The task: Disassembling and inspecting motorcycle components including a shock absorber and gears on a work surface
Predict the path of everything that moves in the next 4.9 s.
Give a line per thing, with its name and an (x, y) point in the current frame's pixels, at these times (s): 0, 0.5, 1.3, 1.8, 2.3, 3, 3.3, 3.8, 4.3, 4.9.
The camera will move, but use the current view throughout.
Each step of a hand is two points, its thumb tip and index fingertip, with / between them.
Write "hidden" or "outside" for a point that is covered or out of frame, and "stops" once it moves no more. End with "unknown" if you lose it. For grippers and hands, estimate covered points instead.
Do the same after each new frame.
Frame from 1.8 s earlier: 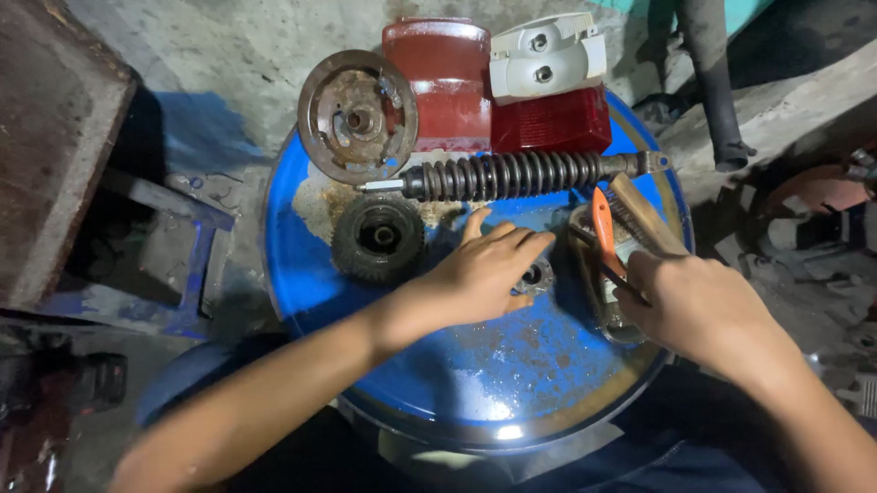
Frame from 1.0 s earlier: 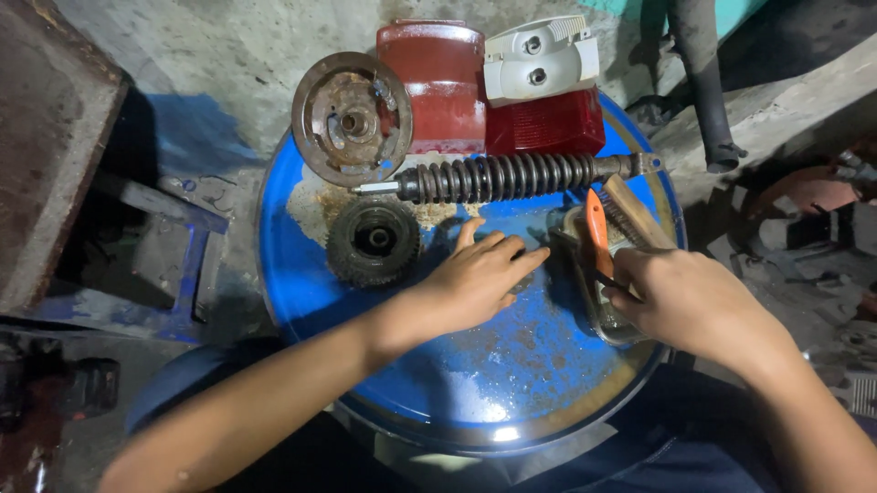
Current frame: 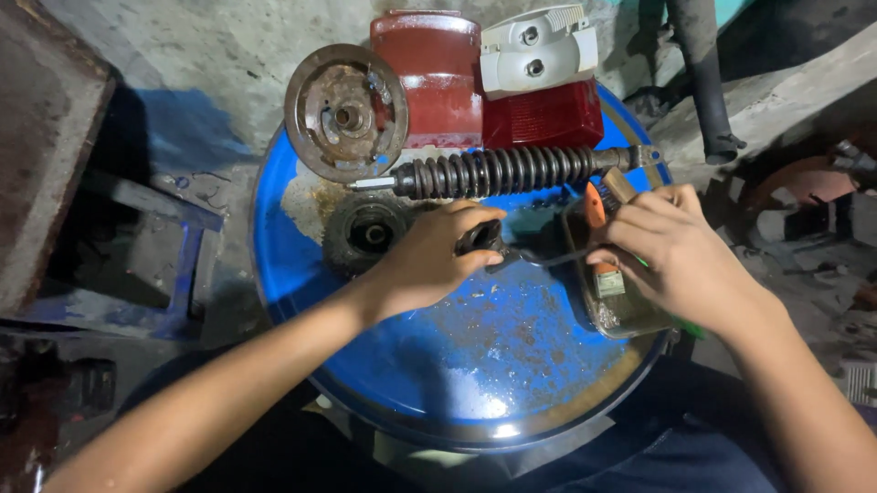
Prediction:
small black cleaning brush: (573, 256) (560, 250) (562, 245) (569, 237) (565, 238) (563, 236) (566, 237) (565, 246) (564, 240) (562, 250)
left hand: (491, 259)/(501, 217) (487, 257)/(503, 213) (487, 262)/(507, 220) (490, 266)/(511, 226) (490, 263)/(509, 222) (493, 265)/(511, 225) (493, 266)/(512, 228) (492, 266)/(518, 224) (490, 267)/(510, 220) (502, 266)/(515, 230)
right hand: (599, 263)/(604, 246) (597, 257)/(583, 243) (581, 241)/(589, 233) (597, 228)/(601, 219) (599, 230)/(584, 218) (595, 229)/(591, 215) (597, 234)/(594, 217) (587, 243)/(584, 229) (596, 236)/(591, 219) (574, 242)/(587, 233)

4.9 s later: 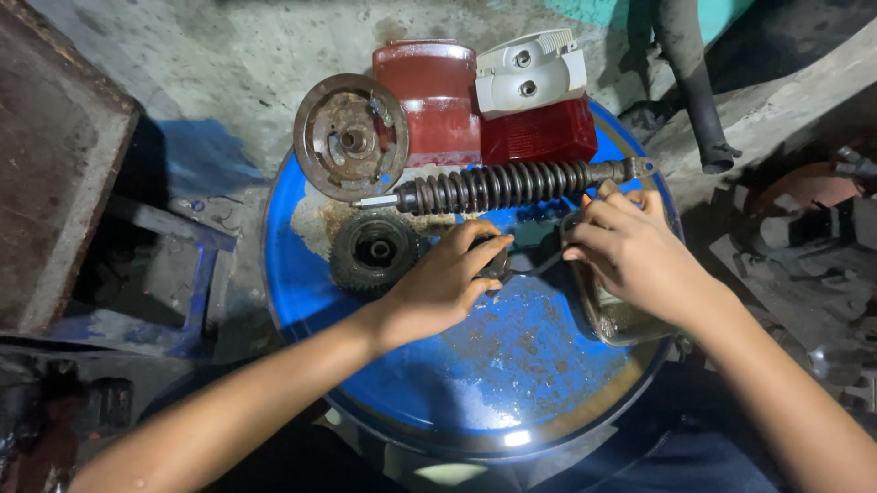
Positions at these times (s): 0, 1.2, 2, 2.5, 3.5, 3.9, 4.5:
small dark metal gear with hollow shaft: (491, 259) (485, 254) (465, 249) (454, 232) (465, 229) (469, 235) (472, 245)
small black cleaning brush: (556, 260) (558, 247) (537, 255) (532, 240) (544, 237) (549, 241) (549, 253)
left hand: (499, 277)/(511, 242) (494, 274)/(506, 234) (471, 274)/(488, 238) (468, 259)/(482, 214) (471, 257)/(485, 216) (476, 259)/(490, 217) (478, 270)/(492, 229)
right hand: (568, 252)/(580, 243) (576, 239)/(588, 231) (551, 247)/(553, 244) (548, 230)/(545, 227) (565, 227)/(552, 221) (569, 235)/(561, 227) (567, 243)/(558, 238)

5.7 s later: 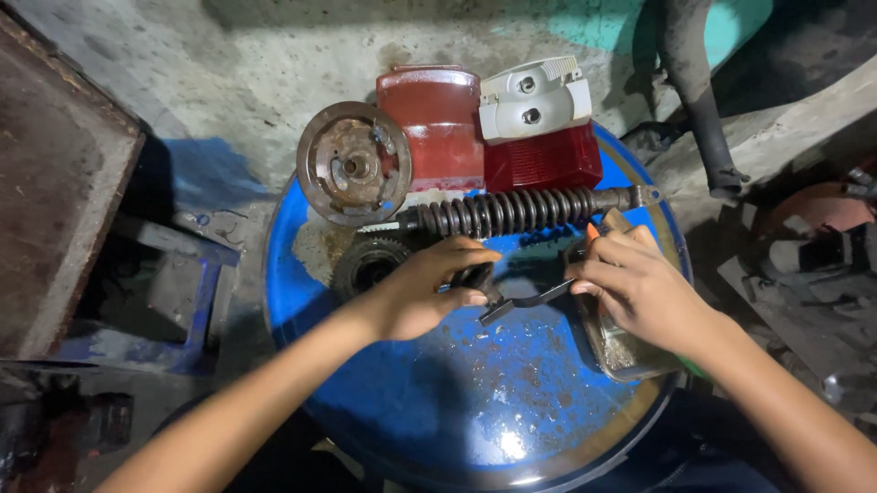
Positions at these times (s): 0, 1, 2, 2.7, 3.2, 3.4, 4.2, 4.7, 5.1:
left hand: (483, 303)/(497, 261) (477, 301)/(494, 261) (480, 303)/(492, 264) (488, 294)/(496, 254) (487, 297)/(497, 258) (488, 297)/(497, 257) (485, 293)/(495, 259) (483, 282)/(496, 264) (478, 269)/(500, 258)
right hand: (570, 287)/(584, 286) (573, 276)/(589, 278) (566, 286)/(570, 284) (565, 269)/(560, 261) (568, 268)/(565, 257) (563, 272)/(564, 266) (568, 272)/(562, 263) (567, 286)/(562, 276) (561, 283)/(555, 272)

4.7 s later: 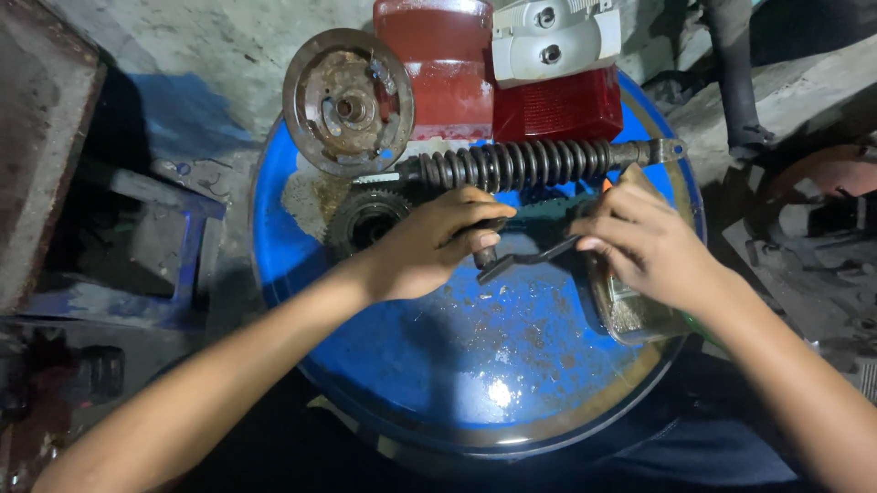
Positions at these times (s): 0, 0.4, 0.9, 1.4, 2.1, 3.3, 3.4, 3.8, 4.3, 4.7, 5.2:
left hand: (494, 236)/(508, 217) (489, 221)/(512, 210) (491, 219)/(514, 208) (485, 218)/(508, 206) (490, 216)/(514, 202) (487, 210)/(512, 196) stops
right hand: (583, 243)/(578, 232) (578, 238)/(571, 227) (583, 224)/(575, 214) (570, 241)/(565, 233) (574, 233)/(569, 231) (574, 231)/(560, 224) (570, 232)/(557, 225) (574, 237)/(561, 228) (574, 235)/(564, 223) (574, 228)/(566, 220) (575, 225)/(567, 218)

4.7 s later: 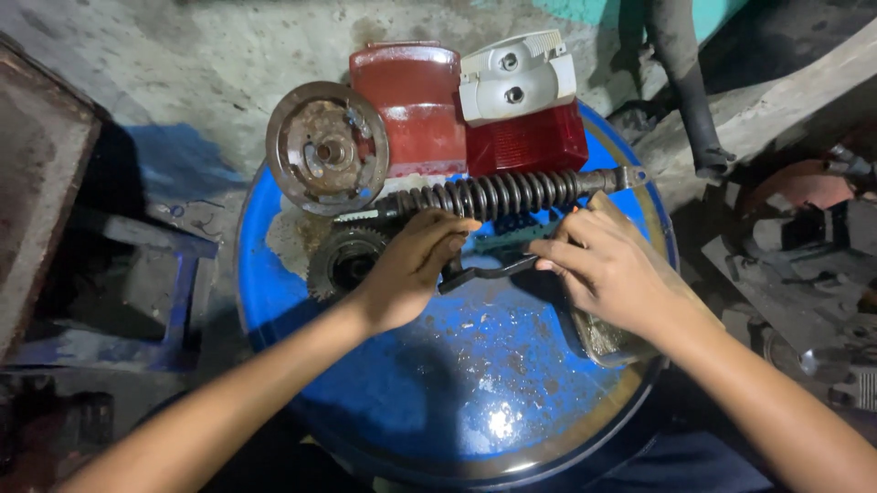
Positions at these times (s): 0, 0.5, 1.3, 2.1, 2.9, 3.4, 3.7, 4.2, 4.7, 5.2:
small black cleaning brush: (519, 267) (519, 264) (523, 258) (522, 259) (525, 260) (526, 249) (526, 232) (520, 232) (509, 240) (511, 250)
left hand: (459, 242)/(482, 228) (457, 239)/(478, 226) (454, 236)/(480, 222) (455, 235)/(481, 220) (452, 228)/(480, 210) (444, 218)/(478, 207) (435, 209)/(471, 204) (428, 203)/(467, 209) (411, 184)/(474, 236) (447, 203)/(468, 258)
right hand: (537, 257)/(529, 250) (537, 254)/(531, 248) (546, 255)/(536, 243) (542, 250)/(531, 240) (550, 251)/(540, 241) (552, 241)/(541, 228) (549, 236)/(539, 224) (542, 233)/(532, 223) (526, 235)/(516, 231) (526, 246)/(518, 238)

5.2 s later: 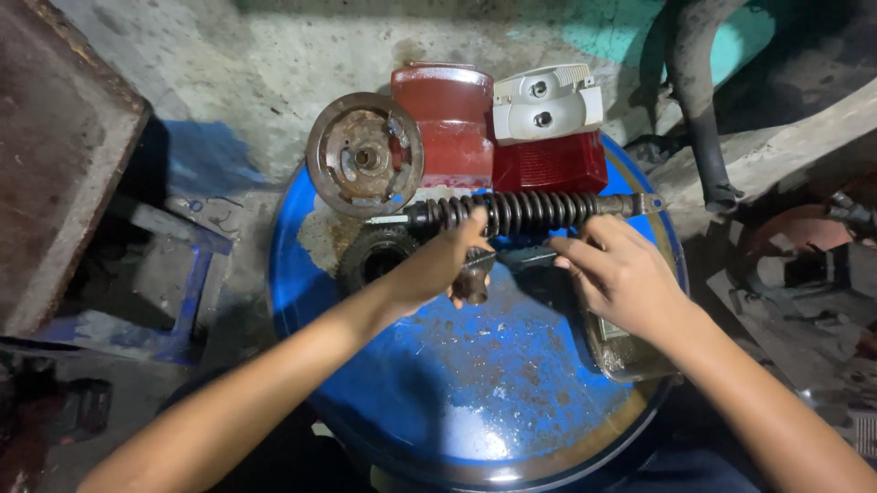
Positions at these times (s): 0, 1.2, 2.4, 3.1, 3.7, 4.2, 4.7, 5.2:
small dark metal gear with hollow shaft: (471, 274) (474, 247) (481, 266) (472, 264) (466, 268) stops
small black cleaning brush: (541, 257) (568, 243) (560, 264) (549, 263) (542, 272) (554, 267) (547, 277) (544, 263)
left hand: (482, 207)/(494, 263) (478, 213)/(476, 236) (486, 210)/(487, 255) (475, 193)/(483, 258) (468, 189)/(485, 260) (466, 184)/(483, 265) (470, 189)/(486, 262) (462, 185)/(482, 262)
right hand: (557, 254)/(549, 247) (596, 259)/(592, 238) (585, 276)/(576, 269) (569, 269)/(559, 276) (555, 280)/(553, 283) (567, 279)/(560, 277) (555, 288)/(553, 295) (558, 275)/(548, 277)

